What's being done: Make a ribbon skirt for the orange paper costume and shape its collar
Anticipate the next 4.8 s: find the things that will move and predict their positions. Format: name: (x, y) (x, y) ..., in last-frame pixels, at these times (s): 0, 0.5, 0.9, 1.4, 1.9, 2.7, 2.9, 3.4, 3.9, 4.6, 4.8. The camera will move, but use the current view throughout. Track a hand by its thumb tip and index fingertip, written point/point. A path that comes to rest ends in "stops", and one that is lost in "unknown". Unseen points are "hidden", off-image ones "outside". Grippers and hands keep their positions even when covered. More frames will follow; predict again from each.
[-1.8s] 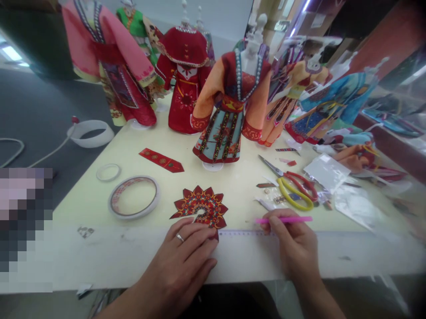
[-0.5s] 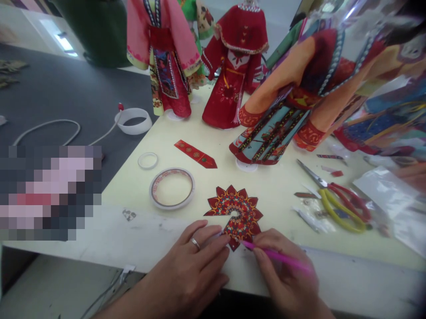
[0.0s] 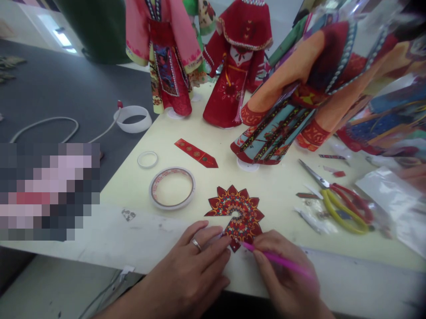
left hand: (223, 271)/(235, 258) (223, 271)/(234, 260) (222, 270)/(235, 257) (224, 273)/(229, 267) (231, 273)/(228, 269) (229, 268)/(236, 259) (227, 268)/(236, 260) (225, 267)/(231, 261) (225, 245)/(236, 245) (236, 234)/(234, 241) (235, 234)/(233, 241)

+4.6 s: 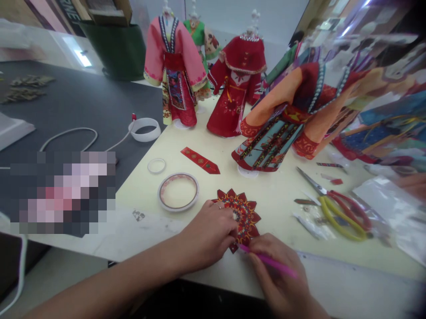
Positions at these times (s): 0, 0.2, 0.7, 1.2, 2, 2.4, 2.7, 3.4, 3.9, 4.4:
pink rhinestone picker pen: (268, 261) (268, 261) (267, 261) (268, 265) (284, 267) (307, 271) (334, 273) (383, 283) (346, 241) (355, 249)
left hand: (236, 236)/(234, 242) (235, 235)/(234, 242) (235, 235)/(232, 241) (233, 235)/(232, 241) (234, 238)/(234, 245) (234, 253)/(242, 245) (232, 240)/(241, 230) (231, 193)/(227, 196) (267, 227)/(272, 233) (272, 227)/(274, 234)
right hand: (255, 253)/(249, 257) (255, 254)/(249, 257) (254, 255)/(248, 258) (255, 258)/(250, 263) (266, 256)/(259, 257) (282, 259)/(281, 254) (309, 256)/(310, 254) (348, 262)/(351, 260) (325, 233)/(323, 233) (331, 236)/(331, 236)

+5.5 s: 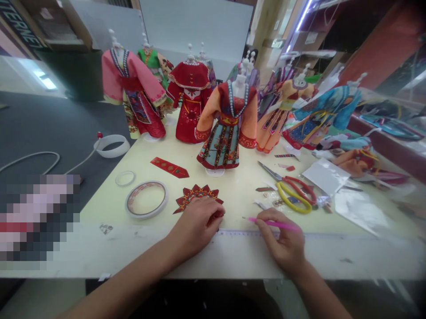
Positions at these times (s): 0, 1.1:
left hand: (221, 216)/(225, 220) (210, 220)/(211, 223)

